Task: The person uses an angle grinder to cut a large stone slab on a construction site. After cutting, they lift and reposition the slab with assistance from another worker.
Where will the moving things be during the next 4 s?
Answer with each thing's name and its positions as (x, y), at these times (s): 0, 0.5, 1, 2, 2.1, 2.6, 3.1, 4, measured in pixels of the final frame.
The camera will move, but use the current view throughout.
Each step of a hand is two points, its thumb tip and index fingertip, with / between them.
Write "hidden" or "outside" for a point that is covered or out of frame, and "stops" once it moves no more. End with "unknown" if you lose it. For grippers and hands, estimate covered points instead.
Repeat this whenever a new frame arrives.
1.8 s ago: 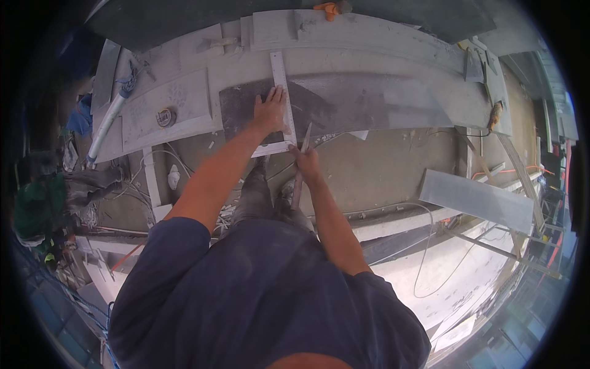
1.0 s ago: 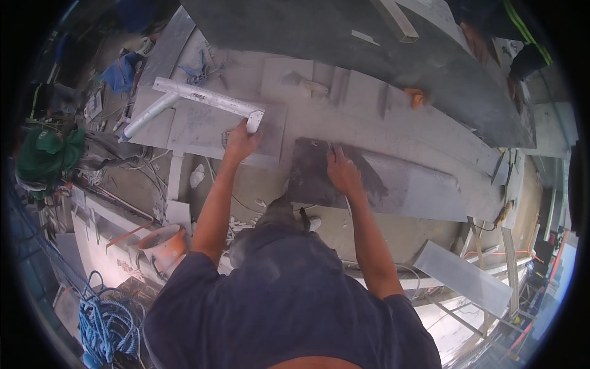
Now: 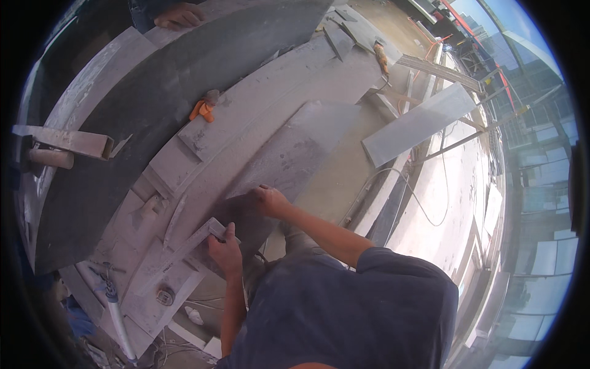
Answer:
metal L-shaped try square: (180, 254) (265, 91) (262, 78) stops
orange angle grinder: (382, 58) (382, 58) (380, 57) (394, 83) (398, 82) (412, 90) (315, 190) (255, 227)
long dark stone slab: (277, 171) (277, 171) (277, 171) (269, 182) (278, 172) (288, 159) (280, 171) (280, 171)
left hand: (231, 225)/(218, 226) (295, 91)/(283, 97) (289, 72)/(272, 81) (263, 212)/(265, 215) (270, 198)/(272, 201) (317, 156)/(313, 163) (325, 184)/(311, 177) (237, 207)/(237, 204)
right hand: (255, 203)/(252, 192) (363, 114)/(362, 111) (378, 74)/(384, 74) (389, 93)/(389, 97) (391, 91)/(392, 95) (393, 109)/(395, 115) (327, 229)/(331, 232) (276, 253)/(279, 235)

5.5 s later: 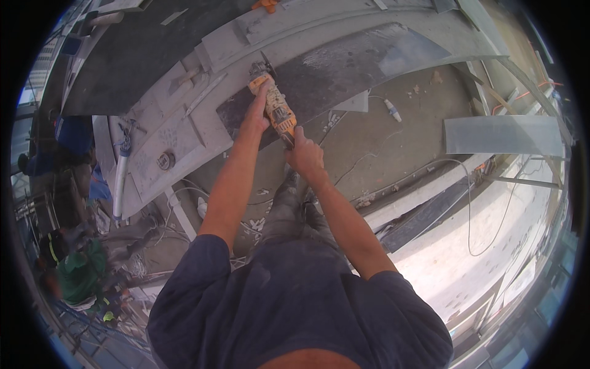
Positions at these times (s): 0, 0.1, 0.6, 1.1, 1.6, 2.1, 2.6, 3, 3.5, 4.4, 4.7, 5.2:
orange angle grinder: (276, 106) (275, 107) (274, 107) (276, 112) (275, 107) (279, 111) (276, 105) (280, 109) (280, 109) (281, 115) (284, 116) (280, 109)
left hand: (266, 82)/(273, 86) (265, 82)/(273, 86) (262, 84)/(271, 87) (267, 91)/(273, 95) (265, 86)/(268, 92) (272, 96)/(277, 100) (269, 85)/(274, 92) (274, 93)/(277, 101) (278, 104)/(284, 107) (279, 109)/(283, 113) (284, 111)/(285, 116) (276, 100)/(283, 105)
right hand: (291, 150)/(298, 133) (291, 150)/(298, 133) (289, 149)/(296, 132) (291, 155)/(298, 138) (291, 148)/(297, 134) (293, 155)/(302, 144) (292, 147)/(300, 131) (297, 157)/(305, 141) (295, 155)/(303, 139) (295, 159)/(303, 144) (301, 163)/(308, 148) (295, 152)/(303, 138)

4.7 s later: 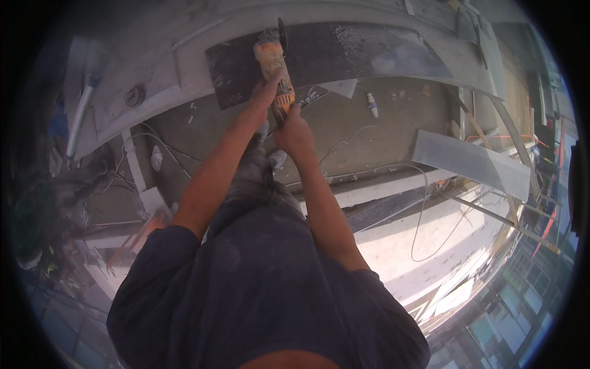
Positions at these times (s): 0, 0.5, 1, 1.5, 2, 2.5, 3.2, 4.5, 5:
orange angle grinder: (277, 76) (275, 67) (277, 74) (277, 76) (279, 80) (276, 71) (280, 83) (277, 74) (281, 87)
left hand: (279, 71)/(275, 77) (275, 57)/(278, 64) (276, 54)/(273, 62) (274, 55)/(272, 63) (276, 59)/(269, 67) (276, 50)/(271, 58) (279, 63)/(271, 68) (279, 64)/(275, 71) (283, 81)/(280, 85)
right hand: (281, 127)/(292, 115) (278, 115)/(290, 103) (281, 124)/(292, 111) (279, 125)/(292, 113) (283, 130)/(294, 116) (279, 119)/(291, 107) (282, 133)/(294, 121) (281, 123)/(292, 111) (287, 141)/(297, 128)

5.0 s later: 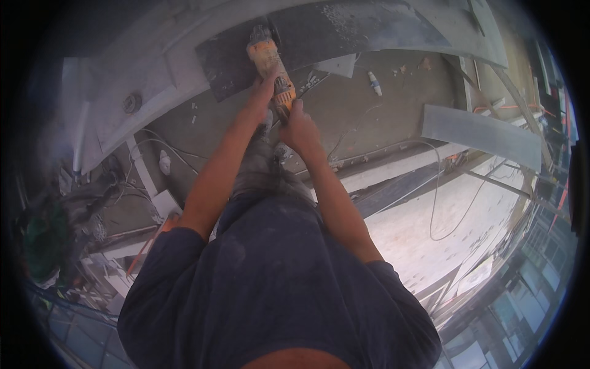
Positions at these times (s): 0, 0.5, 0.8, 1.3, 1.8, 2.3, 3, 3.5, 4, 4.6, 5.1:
orange angle grinder: (274, 72) (271, 66) (278, 78) (270, 65) (277, 80) (270, 65) (275, 73) (277, 78) (274, 74) (281, 87) (275, 72)
left hand: (275, 65)/(274, 71) (271, 59)/(271, 65) (278, 71)/(275, 76) (268, 53)/(271, 61) (273, 59)/(274, 65) (267, 42)/(265, 51) (271, 54)/(267, 62) (272, 58)/(269, 66) (270, 55)/(266, 62) (281, 80)/(285, 82) (275, 64)/(274, 67)
right hand: (287, 124)/(296, 110) (282, 117)/(293, 103) (289, 130)/(299, 115) (281, 111)/(292, 99) (290, 132)/(300, 117) (280, 114)/(292, 99) (287, 125)/(297, 111) (287, 130)/(299, 115) (287, 126)/(296, 111) (293, 137)/(303, 123) (284, 121)/(295, 107)

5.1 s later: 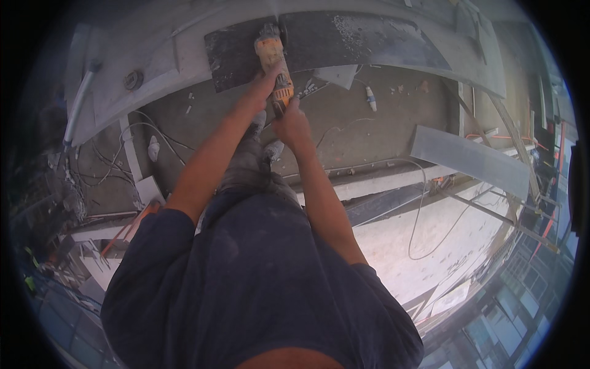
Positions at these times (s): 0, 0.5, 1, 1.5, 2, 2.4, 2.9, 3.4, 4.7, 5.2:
orange angle grinder: (277, 71) (280, 80) (282, 87) (281, 84) (278, 80) (281, 89) (277, 75) (283, 94) (277, 84) (280, 91)
left hand: (279, 63)/(277, 67) (281, 73)/(280, 78) (284, 69)/(285, 74) (281, 65)/(282, 70) (279, 64)/(282, 67) (282, 74)/(283, 76) (279, 59)/(281, 62) (286, 78)/(287, 80) (281, 72)/(282, 71) (287, 83)/(288, 81)
right hand: (279, 120)/(291, 107) (283, 130)/(295, 118) (284, 138)/(297, 126) (286, 134)/(297, 121) (281, 130)/(295, 118) (287, 142)/(298, 130) (280, 126)/(293, 114) (287, 147)/(299, 135) (284, 137)/(295, 121) (285, 144)/(296, 130)

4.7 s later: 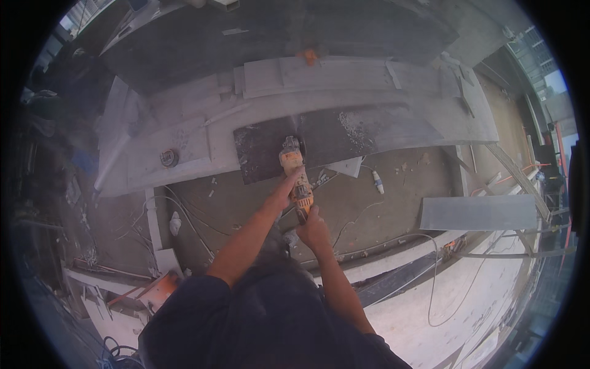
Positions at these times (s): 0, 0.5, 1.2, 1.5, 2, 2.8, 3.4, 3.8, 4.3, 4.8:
orange angle grinder: (297, 178) (300, 185) (302, 186) (299, 188) (301, 179) (300, 179) (304, 192) (300, 181) (303, 190) (303, 191)
left hand: (300, 168)/(300, 167) (305, 177)/(305, 176) (309, 178)/(308, 177) (306, 180)/(305, 179) (308, 170)/(307, 171) (308, 170)/(306, 171) (312, 185)/(310, 184) (308, 172)/(307, 171) (311, 181)/(309, 180) (312, 182)/(310, 181)
right hand: (302, 224)/(312, 210) (303, 230)/(313, 218) (306, 231)/(315, 221) (304, 235)/(315, 223) (304, 225)/(314, 214) (305, 224)/(314, 213) (309, 239)/(319, 227) (305, 225)/(314, 214) (308, 235)/(318, 224) (310, 236)/(318, 224)

